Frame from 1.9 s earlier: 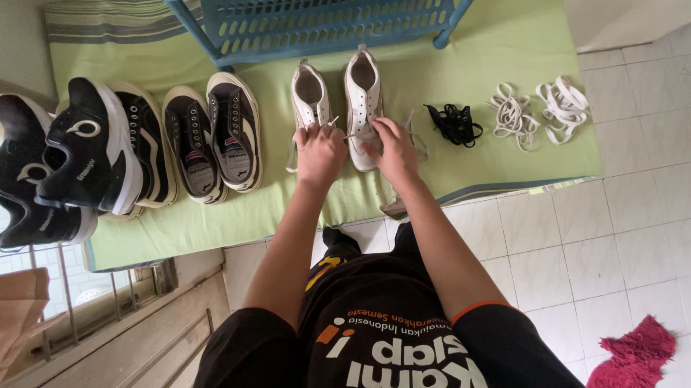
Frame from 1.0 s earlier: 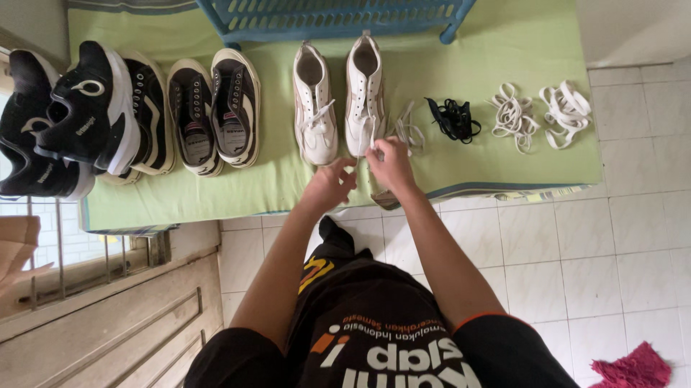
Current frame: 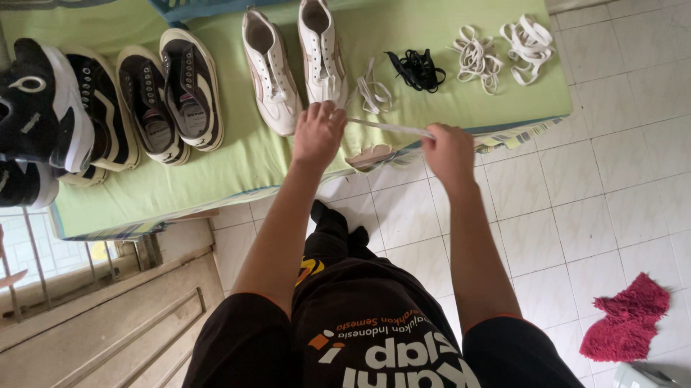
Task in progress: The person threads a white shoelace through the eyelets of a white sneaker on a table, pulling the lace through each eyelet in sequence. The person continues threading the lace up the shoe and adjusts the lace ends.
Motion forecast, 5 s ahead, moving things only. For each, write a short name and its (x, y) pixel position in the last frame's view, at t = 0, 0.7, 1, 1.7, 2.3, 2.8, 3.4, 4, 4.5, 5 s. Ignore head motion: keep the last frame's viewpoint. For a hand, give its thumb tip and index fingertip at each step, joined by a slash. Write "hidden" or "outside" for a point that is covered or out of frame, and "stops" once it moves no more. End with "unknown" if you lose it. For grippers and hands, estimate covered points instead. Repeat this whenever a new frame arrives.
white shoelace: (383, 126) (377, 128) (373, 126) (359, 125) (348, 122) (351, 95) (327, 69) (329, 39) (321, 51) (347, 34)
left hand: (346, 121)/(342, 115) (309, 117)/(314, 114) (329, 129)/(339, 109) (392, 156)/(374, 160) (294, 137)/(295, 137) (307, 135)/(303, 132) (294, 94)/(295, 88) (275, 46)/(270, 53) (320, 47)/(314, 37) (324, 42)/(322, 47)
right hand: (426, 137)/(428, 135) (435, 144)/(437, 147) (414, 139)/(413, 146) (380, 131)/(378, 145) (424, 123)/(420, 134) (414, 121)/(418, 127) (349, 96)/(351, 65) (356, 36)/(360, 32) (326, 29)/(325, 27) (367, 16)/outside

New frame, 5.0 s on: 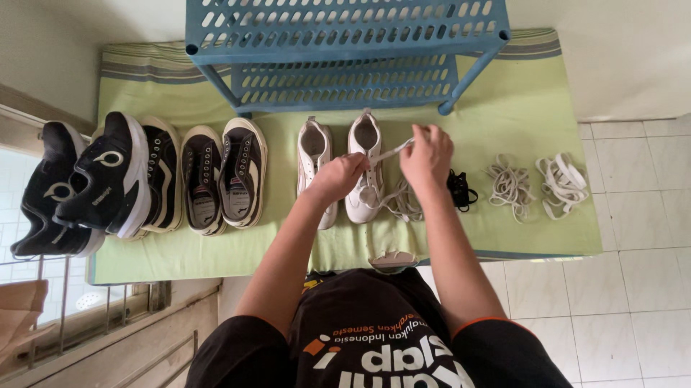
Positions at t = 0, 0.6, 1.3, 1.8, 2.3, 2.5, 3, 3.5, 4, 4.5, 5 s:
white shoelace: (387, 157) (371, 181) (366, 177) (362, 180) (360, 180) stops
left hand: (365, 164)/(362, 165) (362, 171)/(356, 170) (358, 170)/(341, 175) (353, 171)/(349, 173) (352, 169)/(350, 171) (351, 170)/(349, 174) (350, 178)/(347, 172) (351, 180)/(350, 173) (351, 180)/(349, 173) (351, 182)/(349, 174) (345, 173)/(342, 174)
right hand: (407, 144)/(412, 129) (368, 168)/(367, 167) (373, 178)/(376, 175) (368, 175)/(370, 172) (364, 173)/(366, 170) stops

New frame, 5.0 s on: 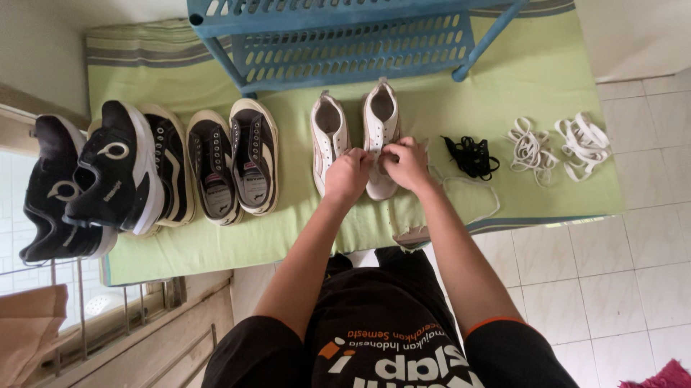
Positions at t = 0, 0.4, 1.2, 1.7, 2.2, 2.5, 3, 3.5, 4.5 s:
white shoelace: (379, 160) (360, 153) (377, 156) (359, 154) (377, 154) (373, 152) (356, 152) (377, 156) (372, 155)
left hand: (370, 155)/(366, 157) (335, 149)/(332, 150) (366, 155)/(368, 151) (338, 149)/(335, 150) (368, 155)/(369, 151) (362, 154)/(359, 156) (326, 141)/(324, 140) (373, 158)/(369, 153) (358, 157)/(359, 146)

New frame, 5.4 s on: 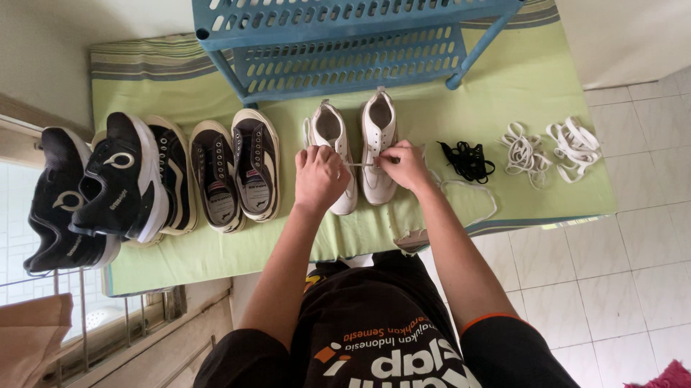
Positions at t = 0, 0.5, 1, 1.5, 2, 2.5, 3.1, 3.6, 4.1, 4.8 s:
white shoelace: (360, 165) (375, 166) (367, 162) (368, 164) (370, 161) (355, 163) (374, 168) (409, 174) (390, 175) (379, 167)
left hand: (340, 166)/(337, 165) (365, 164)/(365, 158) (354, 165)/(353, 163) (356, 169)/(352, 165) (357, 166)/(355, 162) (311, 169)/(312, 167) (366, 194)/(363, 176) (365, 174)/(365, 173) (382, 201)/(377, 197) (372, 166)/(369, 166)
right hand: (376, 161)/(381, 155) (376, 176)/(382, 154) (374, 175)/(382, 152) (382, 171)/(381, 153) (391, 176)/(394, 162) (391, 177)/(397, 169) (399, 193)/(401, 187) (443, 181)/(446, 176) (461, 150)/(459, 141) (389, 172)/(385, 166)

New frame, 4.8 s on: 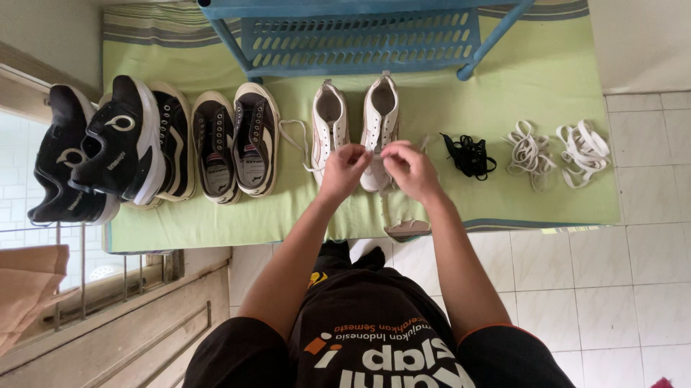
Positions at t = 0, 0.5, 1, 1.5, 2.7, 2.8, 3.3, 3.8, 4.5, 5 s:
white shoelace: (376, 155) (375, 154) (385, 149) (371, 147) (365, 144) (366, 143) (348, 138) (369, 142) (352, 141) (361, 146)
left hand: (369, 154)/(367, 154) (362, 156)/(358, 146) (373, 141)/(367, 144) (365, 144)/(361, 144) (359, 148)/(357, 146) (356, 146)/(354, 145) (322, 130)/(320, 128) (369, 148)/(370, 139) (325, 133)/(328, 127) (349, 149)/(353, 130)
right hand: (385, 161)/(381, 155) (387, 154)/(391, 147) (388, 147)/(390, 142) (383, 146)/(378, 141) (370, 145)/(374, 142) (371, 143)/(375, 141) (372, 143)/(377, 144) stops

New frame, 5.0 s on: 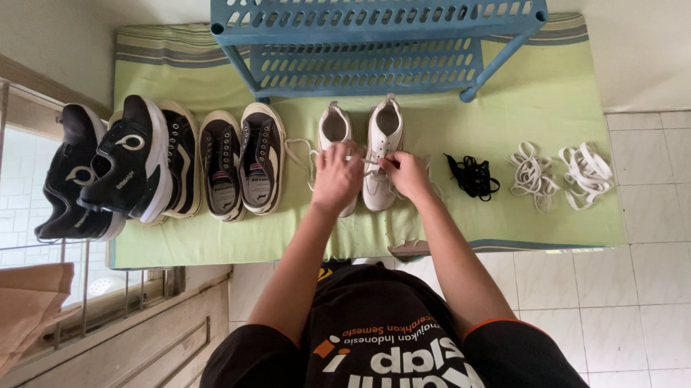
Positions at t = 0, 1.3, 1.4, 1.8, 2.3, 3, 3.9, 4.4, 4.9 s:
white shoelace: (368, 163) (371, 161) (371, 160) (359, 165) (371, 170) (370, 168) (350, 164) (370, 172) (368, 174)
left hand: (356, 166)/(360, 147) (365, 166)/(365, 158) (366, 166)/(364, 162) (338, 159)/(341, 157) (361, 171)/(364, 154) (357, 170)/(359, 169) (338, 187)/(333, 186) (368, 178)/(360, 169) (380, 218)/(375, 215)
right hand: (379, 161)/(384, 163) (379, 162)/(383, 162) (379, 162)/(383, 162) (378, 163)/(382, 163) (378, 164)/(381, 162) (380, 164)/(381, 157) (376, 182)/(372, 166) (373, 212)/(371, 206) (411, 168)/(402, 172)

